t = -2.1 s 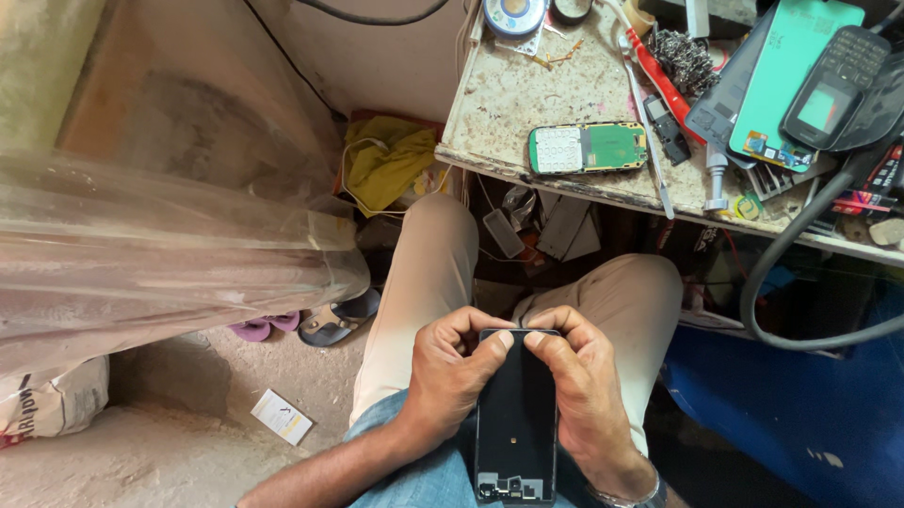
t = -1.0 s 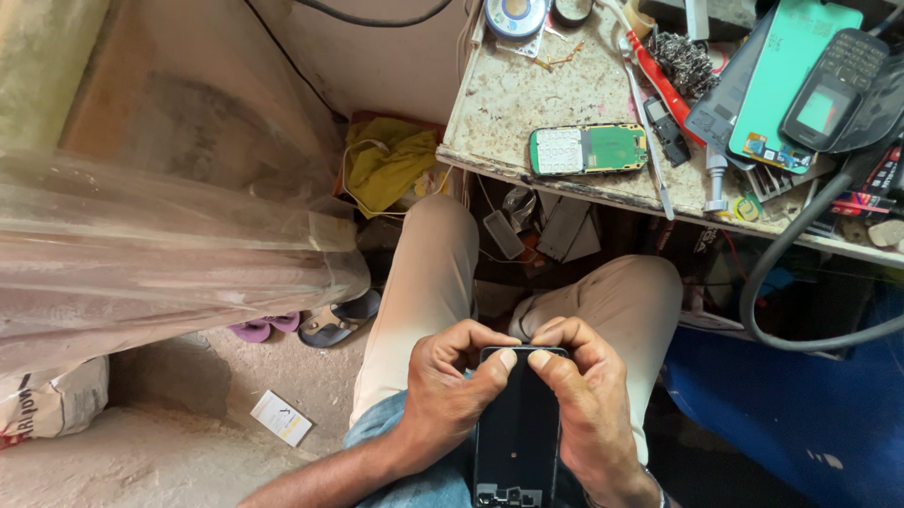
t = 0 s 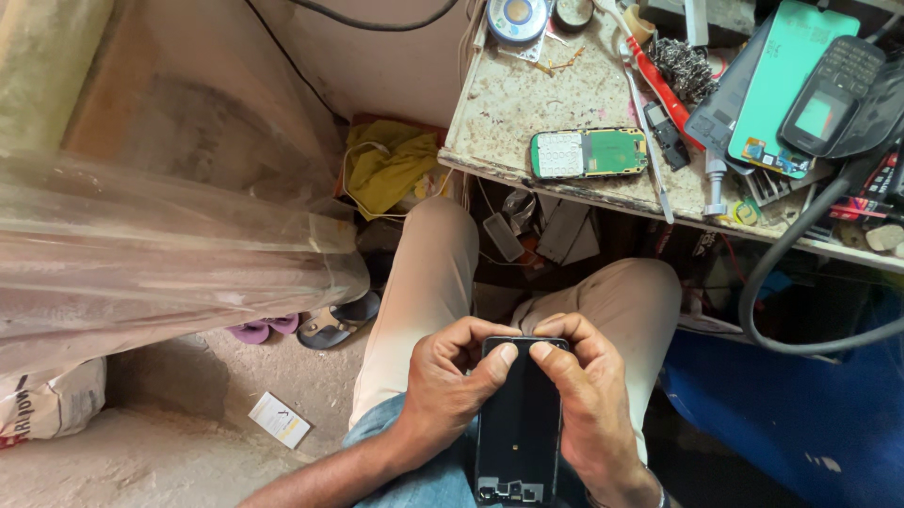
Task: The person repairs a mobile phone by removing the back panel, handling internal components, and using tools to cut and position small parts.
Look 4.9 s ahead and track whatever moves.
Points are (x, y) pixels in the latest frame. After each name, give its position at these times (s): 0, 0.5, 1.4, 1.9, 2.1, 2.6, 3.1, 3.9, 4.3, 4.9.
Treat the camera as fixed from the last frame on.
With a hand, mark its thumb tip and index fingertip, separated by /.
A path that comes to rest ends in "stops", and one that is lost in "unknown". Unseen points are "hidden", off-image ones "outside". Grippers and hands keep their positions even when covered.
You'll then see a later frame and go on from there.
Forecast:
left hand: (512, 350)/(517, 343) (509, 351)/(515, 345) (510, 357)/(514, 350) (511, 349)/(512, 342) (508, 340)/(510, 335) (502, 338)/(509, 335) (503, 336)/(510, 335) (501, 330)/(498, 322) stops

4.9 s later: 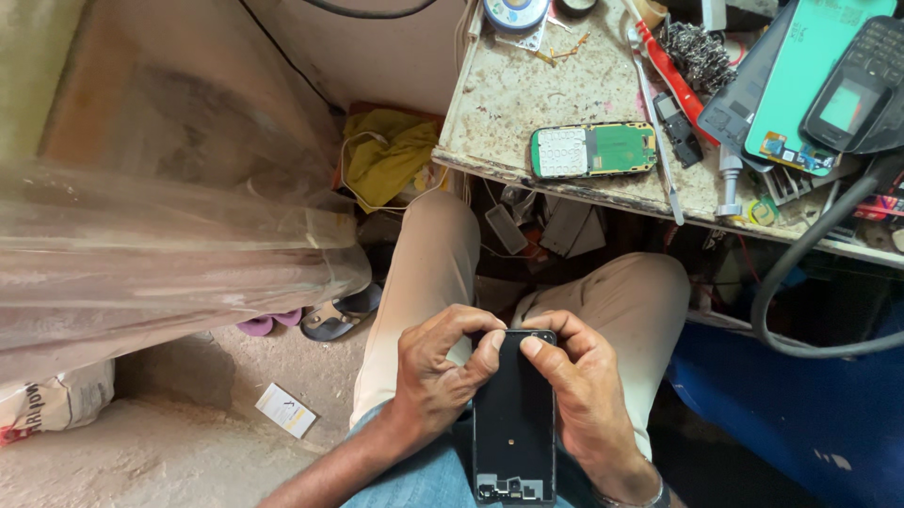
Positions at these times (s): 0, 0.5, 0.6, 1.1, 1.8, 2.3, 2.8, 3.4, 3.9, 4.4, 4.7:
black smartphone frame: (514, 416) (514, 418) (514, 418) (513, 419) (513, 422) (513, 420) (512, 416) (606, 165) (572, 129) (570, 122) (570, 122)
tiny thin black strip: hidden hidden hidden hidden hidden hidden hidden (471, 223) (502, 230) (532, 237) (550, 241)
left hand: (502, 337)/(495, 327) (503, 339)/(497, 324) (501, 340)/(495, 326) (496, 339)/(489, 331) (507, 348)/(499, 331) (508, 340)/(497, 330) (494, 320)/(491, 313) (454, 228)/(452, 224) (489, 195)/(476, 187) (534, 227)/(529, 198) (527, 260)/(533, 232)
right hand: (531, 343)/(524, 334) (531, 343)/(524, 334) (531, 343)/(524, 334) (528, 344)/(523, 336) (529, 347)/(524, 337) (528, 344)/(523, 333) (527, 341)/(523, 330) (653, 65)/(643, 58) (588, 60)/(640, 21) (571, 235)/(558, 208) (568, 259)/(559, 230)

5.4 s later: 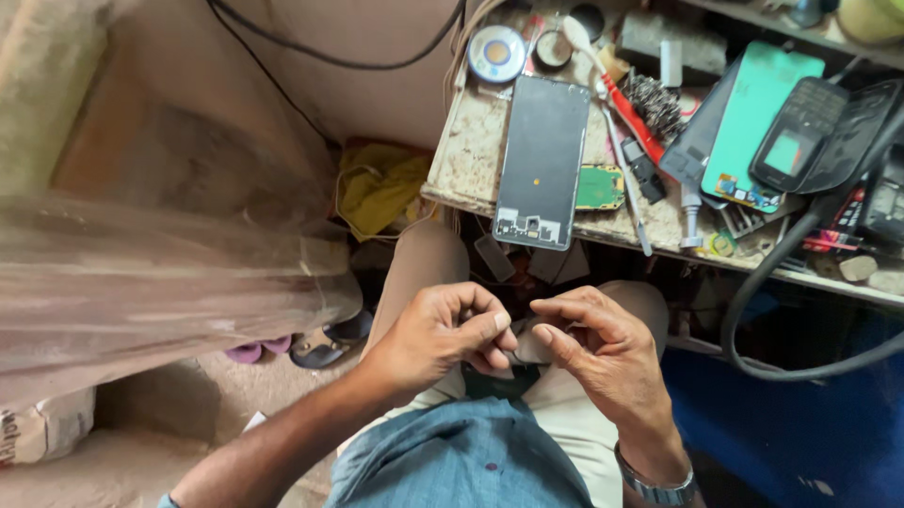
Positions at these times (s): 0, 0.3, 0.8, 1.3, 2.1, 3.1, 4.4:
tiny thin black strip: (518, 325) (512, 337) (509, 337) (503, 340) (508, 334) (523, 336) (504, 334)
green-handled cutters: hidden hidden hidden hidden hidden outside (539, 404)
left hand: (496, 315)/(501, 327) (500, 328)/(498, 340) (497, 328)/(499, 338) (496, 355)/(492, 329) (490, 348)/(491, 329) (502, 341)/(506, 328) (485, 349)/(485, 330)
right hand: (539, 334)/(536, 308) (527, 350)/(527, 322) (522, 349)/(521, 331) (525, 349)/(523, 333) (615, 329)/(620, 304) outside (554, 409)/(515, 371)

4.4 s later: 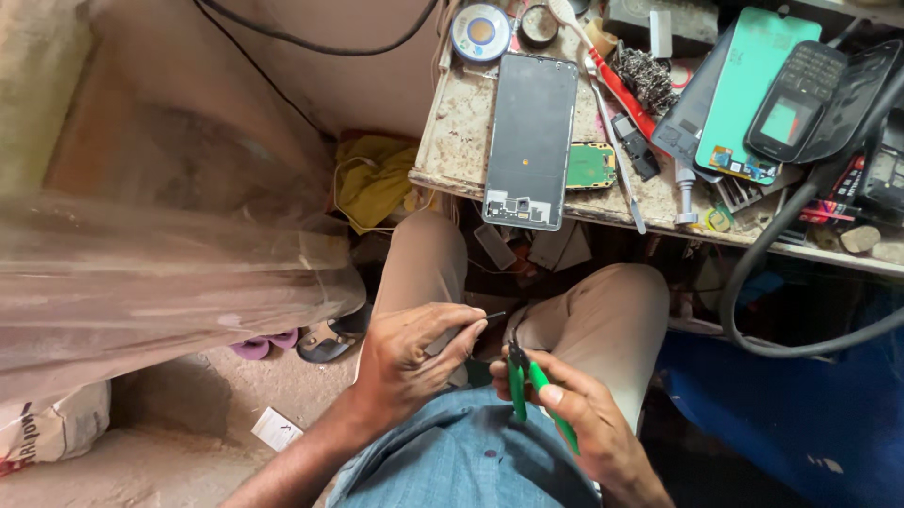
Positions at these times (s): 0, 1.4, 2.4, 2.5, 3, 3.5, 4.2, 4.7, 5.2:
tiny thin black strip: (494, 315) (491, 323) (495, 331) (495, 332) (492, 339) stops
left hand: (476, 331)/(475, 311) (472, 336)/(473, 318) (476, 341)/(472, 325) (476, 344)/(474, 325) (474, 345)/(470, 331) (474, 348)/(471, 332) (473, 352)/(473, 334) stops
right hand: (549, 390)/(510, 355) (531, 380)/(507, 344) (515, 383)/(520, 342) (514, 383)/(519, 343) (510, 389)/(519, 349) (518, 392)/(511, 353) (515, 387)/(508, 353) (514, 388)/(509, 354) (521, 383)/(523, 351)

